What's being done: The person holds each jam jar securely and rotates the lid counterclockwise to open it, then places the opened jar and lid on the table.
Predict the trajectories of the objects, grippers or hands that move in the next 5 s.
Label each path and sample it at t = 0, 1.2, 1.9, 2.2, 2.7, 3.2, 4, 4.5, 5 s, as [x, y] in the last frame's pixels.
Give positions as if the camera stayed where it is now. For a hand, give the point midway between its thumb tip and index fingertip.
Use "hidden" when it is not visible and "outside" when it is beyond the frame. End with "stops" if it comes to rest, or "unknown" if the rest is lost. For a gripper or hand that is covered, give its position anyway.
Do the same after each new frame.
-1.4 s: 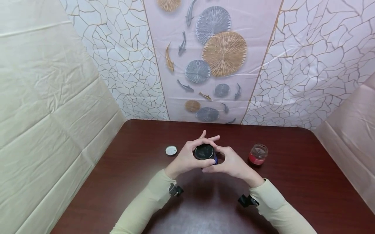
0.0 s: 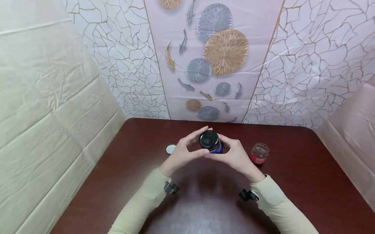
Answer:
glass jam jar with blue label: [213, 144] [214, 152] [213, 157] [213, 157] [214, 152] [214, 155] [216, 153] [216, 154] [215, 158]
black jar lid with white inside: [209, 139] [210, 147] [208, 151] [208, 152] [210, 146] [211, 149] [212, 148] [213, 149] [211, 152]
left hand: [212, 139] [217, 146] [217, 150] [217, 152] [217, 146] [218, 148] [219, 148] [218, 148] [217, 154]
right hand: [211, 145] [212, 155] [211, 159] [212, 161] [213, 154] [213, 158] [214, 156] [215, 157] [213, 160]

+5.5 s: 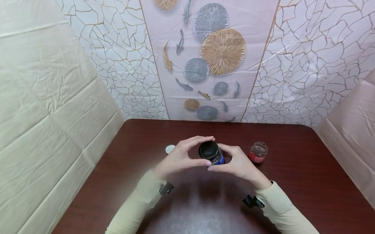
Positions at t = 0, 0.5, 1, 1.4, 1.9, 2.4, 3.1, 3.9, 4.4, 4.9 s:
black jar lid with white inside: [209, 150] [208, 154] [206, 156] [206, 154] [206, 153] [203, 150] [197, 140] [191, 136] [186, 133] [183, 133]
left hand: [215, 151] [216, 158] [214, 160] [214, 159] [215, 157] [212, 154] [205, 145] [200, 138] [194, 135] [190, 134]

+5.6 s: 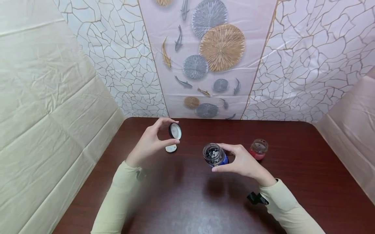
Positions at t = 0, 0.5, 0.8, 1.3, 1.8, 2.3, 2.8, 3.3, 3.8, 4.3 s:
glass jam jar with blue label: [215, 156] [216, 155] [216, 155] [217, 154] [220, 152] stops
black jar lid with white inside: [175, 131] [167, 134] [164, 135] [160, 137] [158, 140] [160, 145] [162, 150] [165, 154] stops
left hand: [181, 132] [173, 134] [169, 136] [165, 138] [164, 140] [165, 145] [167, 149] [170, 152] [171, 154] [171, 155]

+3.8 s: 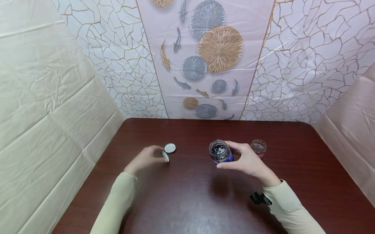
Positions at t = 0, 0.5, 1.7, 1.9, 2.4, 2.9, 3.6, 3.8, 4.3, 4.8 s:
glass jam jar with blue label: [220, 152] [220, 152] [223, 148] [224, 147] [225, 148] [227, 149] [227, 149] stops
right hand: [220, 154] [220, 154] [223, 149] [224, 148] [225, 149] [226, 150] [226, 150] [226, 150] [228, 150] [230, 150]

